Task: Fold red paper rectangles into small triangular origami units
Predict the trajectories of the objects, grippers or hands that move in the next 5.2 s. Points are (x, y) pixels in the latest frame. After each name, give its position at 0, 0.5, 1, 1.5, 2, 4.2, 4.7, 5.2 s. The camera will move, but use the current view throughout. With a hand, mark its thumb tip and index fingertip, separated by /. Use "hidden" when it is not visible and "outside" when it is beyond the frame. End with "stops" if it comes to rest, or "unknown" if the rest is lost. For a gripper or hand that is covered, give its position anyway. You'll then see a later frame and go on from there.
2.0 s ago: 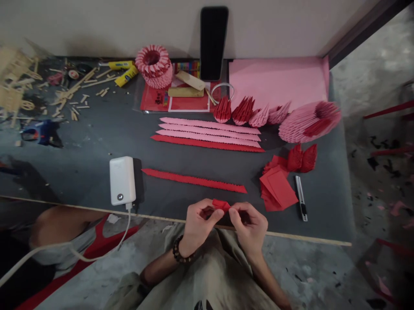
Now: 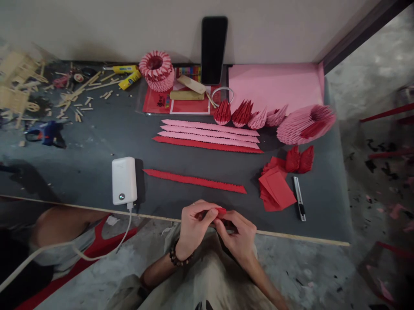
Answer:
small folded red paper unit: (220, 212) (218, 214) (220, 211) (221, 209) (225, 212) (219, 212) (225, 210) (246, 204)
left hand: (218, 208)/(222, 210) (219, 208)/(222, 210) (220, 209)/(221, 212) (221, 211)/(223, 207) (222, 210)/(223, 211) (220, 215)/(219, 213) (218, 210)/(223, 212) (239, 197)/(248, 189)
right hand: (218, 221)/(218, 220) (226, 219)/(221, 216) (226, 222)/(223, 213) (228, 212)/(226, 208) (226, 211)/(226, 205) (225, 218)/(223, 214) (229, 212)/(227, 209) (248, 208)/(244, 204)

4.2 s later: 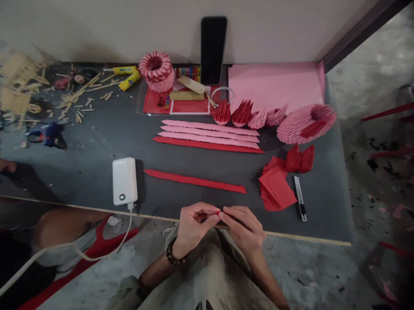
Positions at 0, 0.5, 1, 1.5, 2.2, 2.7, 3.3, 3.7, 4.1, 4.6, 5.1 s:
small folded red paper unit: (219, 213) (226, 211) (246, 204) (249, 203) (245, 201) stops
left hand: (220, 215)/(219, 213) (219, 210)/(223, 212) (239, 197)/(248, 189) (237, 198)/(242, 199) (239, 198)/(242, 198) (239, 198)/(242, 198) (239, 198)/(242, 199) (240, 199)/(242, 198) (240, 199)/(242, 198) (237, 197)/(242, 198) (237, 197)/(241, 197)
right hand: (225, 218)/(223, 214) (229, 213)/(228, 210) (249, 209)/(244, 204) (253, 207)/(251, 203) (250, 203)/(247, 200) (249, 205)/(246, 201) (248, 205)/(246, 202) (249, 204)/(247, 201) (249, 203)/(245, 201) (247, 202)/(242, 198) (250, 203)/(249, 206)

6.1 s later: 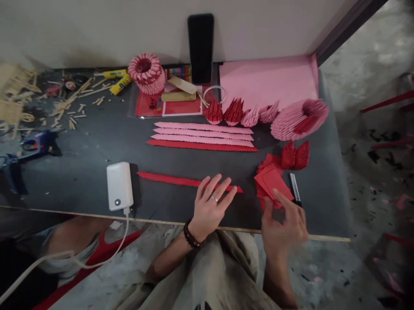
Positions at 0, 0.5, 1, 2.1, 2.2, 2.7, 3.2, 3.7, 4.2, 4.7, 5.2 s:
red paper rectangle: (276, 185) (276, 185) (225, 210) (224, 206) (225, 206) (230, 209) (209, 205) (217, 212) (217, 212) (217, 209) (216, 208)
left hand: (226, 197)/(238, 188) (224, 199)/(231, 184) (219, 213)/(223, 212) (215, 205)/(215, 202) (216, 205)/(216, 203) (218, 209)/(217, 217) (196, 209)/(195, 215) (208, 215)/(215, 204) (210, 212)/(215, 216) (208, 205)/(208, 208) (208, 204)/(203, 201)
right hand: (264, 198)/(273, 191) (277, 200)/(274, 189) (237, 218)/(238, 214) (236, 205)/(246, 198) (237, 205)/(247, 197) (222, 214)/(239, 191) (241, 213)/(248, 202) (221, 212)/(220, 214) (216, 213)/(215, 217) (215, 215)/(214, 218) (214, 216)/(214, 215)

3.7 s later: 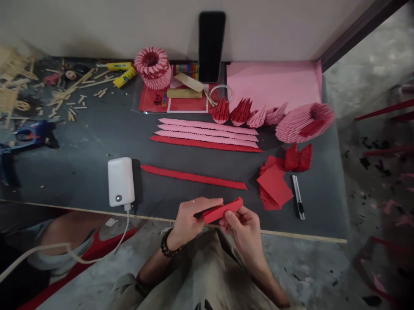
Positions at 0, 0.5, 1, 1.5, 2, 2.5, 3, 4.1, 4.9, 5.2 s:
red paper rectangle: (223, 210) (223, 211) (223, 207) (222, 207) (223, 207) (230, 219) (227, 211) (220, 218) (221, 206) (219, 206)
left hand: (214, 213)/(222, 203) (216, 210)/(222, 214) (214, 203)/(213, 207) (213, 202)/(208, 200) (219, 207)/(218, 215) (227, 215)/(222, 226) (227, 216)/(223, 225) (210, 218)/(221, 218) (222, 212)/(223, 218) unknown
right hand: (226, 211)/(224, 213) (222, 212)/(220, 216) (220, 214)/(219, 217) (219, 215)/(218, 214) (221, 216)/(223, 215) (232, 221)/(230, 220) (229, 217)/(229, 216) (225, 218)/(226, 215) (226, 213)/(226, 212) (226, 212)/(226, 217)

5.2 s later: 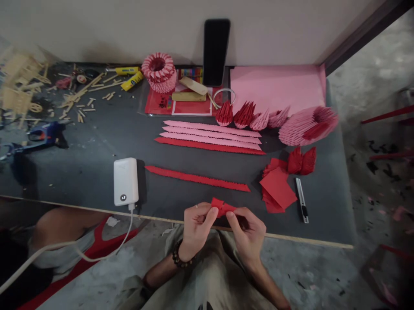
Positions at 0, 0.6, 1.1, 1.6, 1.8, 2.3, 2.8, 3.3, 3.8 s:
red paper rectangle: (222, 208) (220, 209) (219, 213) (217, 215) (219, 213) (217, 208) (218, 210) (218, 212) (216, 212)
right hand: (228, 214)/(229, 219) (227, 216)/(228, 211) (231, 220)/(226, 218) (231, 220)/(227, 217) (229, 217)/(226, 216) (228, 214)/(227, 214) (227, 214)/(227, 213) (230, 223)/(224, 221) (228, 220)/(227, 218)

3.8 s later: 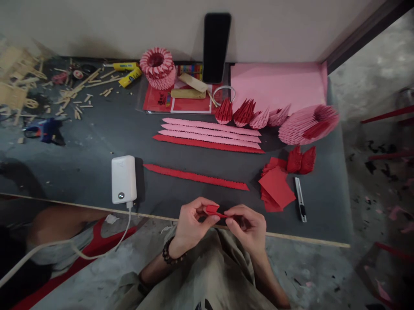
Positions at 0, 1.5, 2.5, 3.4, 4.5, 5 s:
red paper rectangle: (214, 211) (221, 211) (223, 210) (225, 211) (219, 210) (221, 203)
left hand: (223, 217)/(217, 209) (221, 211)/(223, 212) (222, 214)/(221, 211) (224, 215)/(225, 213) (216, 208)/(219, 209) (219, 206)/(218, 203)

